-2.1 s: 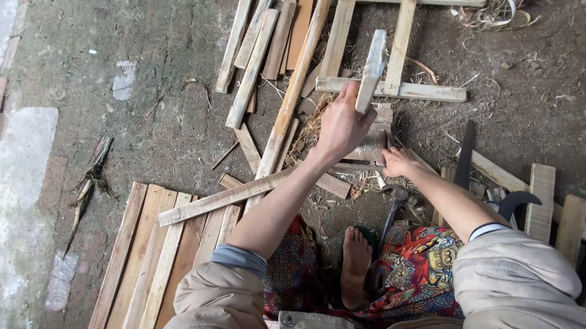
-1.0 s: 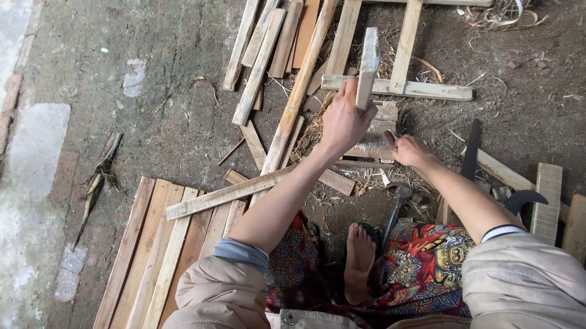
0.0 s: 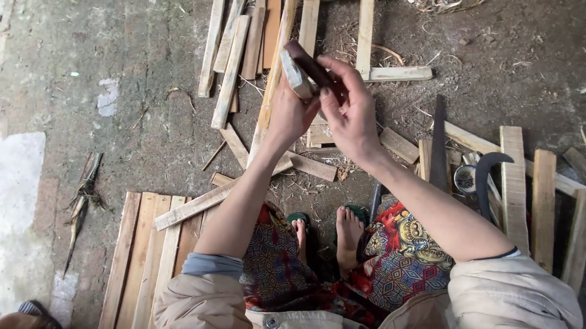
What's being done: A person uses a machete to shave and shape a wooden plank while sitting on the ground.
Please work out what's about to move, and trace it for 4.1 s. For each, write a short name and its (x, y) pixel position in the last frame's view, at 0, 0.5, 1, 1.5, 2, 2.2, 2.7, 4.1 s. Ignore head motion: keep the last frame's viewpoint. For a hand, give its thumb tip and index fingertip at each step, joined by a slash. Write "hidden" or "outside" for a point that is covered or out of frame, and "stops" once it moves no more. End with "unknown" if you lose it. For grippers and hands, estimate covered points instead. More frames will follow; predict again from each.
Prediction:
long pale wooden plank: (299, 80) (288, 92) (275, 89) (275, 91) (274, 87) (281, 91) (284, 91) (285, 89)
dark reddish-brown shaving tool: (311, 68) (293, 76) (291, 86) (298, 93) (287, 80) (315, 101) (318, 101) (323, 106)
left hand: (321, 93)/(319, 93) (304, 106)/(306, 90) (299, 110)/(297, 105) (294, 111)/(290, 100) (300, 108)/(288, 99) (301, 107)/(287, 102) (301, 109)/(288, 100) (308, 91)/(295, 96)
right hand: (322, 90)/(322, 63) (311, 107)/(302, 80) (302, 110)/(294, 84) (308, 109)/(296, 85) (306, 107)/(294, 82) (317, 121)/(312, 115) (325, 116)/(314, 99) (326, 121)/(318, 108)

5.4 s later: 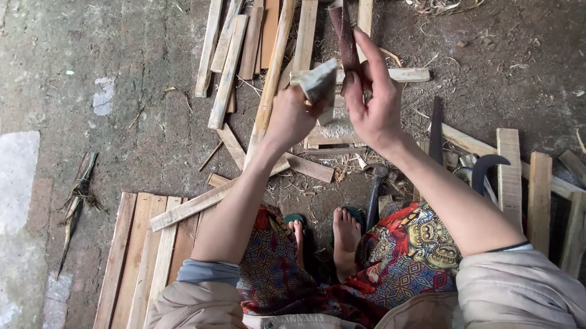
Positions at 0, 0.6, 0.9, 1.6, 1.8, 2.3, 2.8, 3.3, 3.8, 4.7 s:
long pale wooden plank: (320, 87) (312, 85) (313, 80) (281, 68) (281, 73) (276, 76) (275, 73) (271, 73) (269, 72) (276, 75)
dark reddish-brown shaving tool: (346, 44) (352, 93) (340, 41) (304, 58) (337, 107) (332, 113) (339, 116) (339, 116) (339, 112) hidden
left hand: (324, 102)/(321, 93) (314, 95)/(311, 98) (315, 94)/(315, 94) (298, 84)/(298, 83) (284, 80)/(284, 72) (275, 76)/(284, 75) (275, 69)/(281, 75) (265, 67)/(272, 72) (262, 66)/(267, 77) (270, 69)/(278, 77)
right hand: (353, 75)/(360, 40) (355, 101)/(349, 90) (355, 70)/(351, 34) (315, 91)/(312, 60) (345, 118)/(333, 95) (338, 130)/(330, 101) (342, 128)/(338, 107) (347, 130)/(339, 112) (348, 124)/(341, 107) (362, 141)/(359, 148)

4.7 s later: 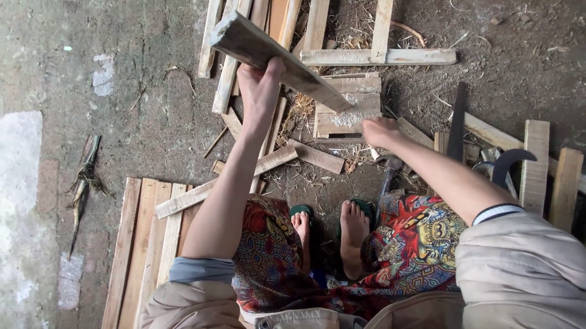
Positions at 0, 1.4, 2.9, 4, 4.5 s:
long pale wooden plank: (284, 64) (328, 30) (279, 52) (265, 59) (271, 55)
dark reddish-brown shaving tool: hidden (354, 75) (342, 102) (346, 121) (377, 117)
left hand: (277, 58)/(286, 66) outside (277, 24)/(260, 20) (246, 30)/(225, 31) (256, 26)/(239, 25)
right hand: (376, 134)/(373, 142) (357, 86)/(353, 83) (339, 115)/(341, 87) (345, 138)/(347, 111) (370, 129)/(379, 100)

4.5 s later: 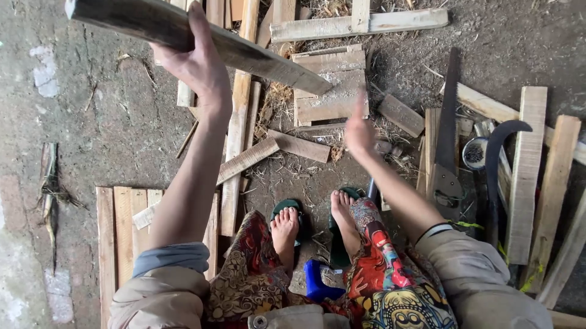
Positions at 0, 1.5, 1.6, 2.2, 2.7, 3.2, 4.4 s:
long pale wooden plank: (224, 47) (252, 40) (256, 43) (259, 42) (254, 43) (245, 43) (239, 47)
dark reddish-brown shaving tool: (363, 102) (374, 98) (327, 115) (325, 110) (329, 110) (337, 84) (338, 88)
left hand: (196, 12)/(176, 10) (235, 6)/(207, 2) (241, 7)/outside (242, 4)/outside (233, 6)/outside (234, 11)/(204, 8) (255, 36)/(233, 27)
right hand: (355, 117)/(363, 83) (368, 93)/(360, 90) (325, 105)/(326, 139) (319, 121)/(326, 92) (329, 128)/(325, 95) (337, 80)/(331, 112) (353, 107)/(338, 78)

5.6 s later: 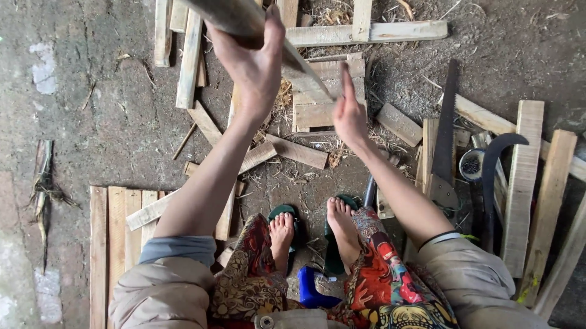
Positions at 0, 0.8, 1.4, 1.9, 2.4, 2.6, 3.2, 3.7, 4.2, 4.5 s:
long pale wooden plank: (279, 44) (278, 44) (272, 47) (298, 32) (306, 27) (306, 26) (310, 21) (318, 21) stops
dark reddish-brown shaving tool: (344, 79) (331, 99) (345, 95) (368, 47) (368, 41) (368, 40) (366, 43) (370, 39) (380, 44) (374, 45)
left hand: (278, 18)/(244, 4) (269, 8)/outside (262, 12)/(232, 4) (312, 26)/(292, 7) (325, 41)/(305, 20) (326, 42)/(307, 19) (332, 41)/(315, 18) (339, 46)/(323, 16) (338, 47)/(320, 18) (338, 50)/(320, 20)
right hand: (337, 95)/(345, 66) (323, 119)/(331, 91) (330, 125)/(340, 90) (331, 84)/(327, 74) (329, 80)/(329, 81) (330, 79)/(330, 80) (328, 82)/(332, 79) (336, 77)/(337, 81) (342, 81)/(342, 85) (332, 82)/(335, 81)

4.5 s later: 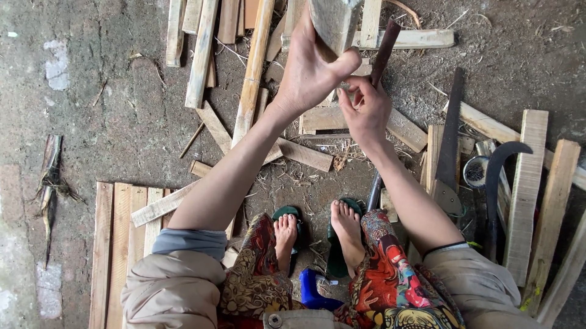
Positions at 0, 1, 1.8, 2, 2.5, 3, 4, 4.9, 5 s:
long pale wooden plank: (333, 29) (342, 30) (347, 31) (344, 32) (344, 31) (348, 33) (344, 32) stops
dark reddish-brown shaving tool: (385, 53) (391, 52) (393, 51) (390, 47) (392, 46) (395, 48) stops
left hand: (353, 55)/(338, 26) (361, 57)/(347, 25) (364, 62)/(352, 30) (360, 63)/(350, 30) (360, 62)/(349, 32) (363, 62)/(353, 28) (363, 67)/(351, 23) (362, 65)/(348, 31) (361, 62)/(349, 29)
right hand: (342, 87)/(345, 86) (348, 85)/(350, 85) (350, 86)/(354, 89) (351, 86)/(353, 89) (350, 85)/(356, 89) (352, 86)/(356, 88) stops

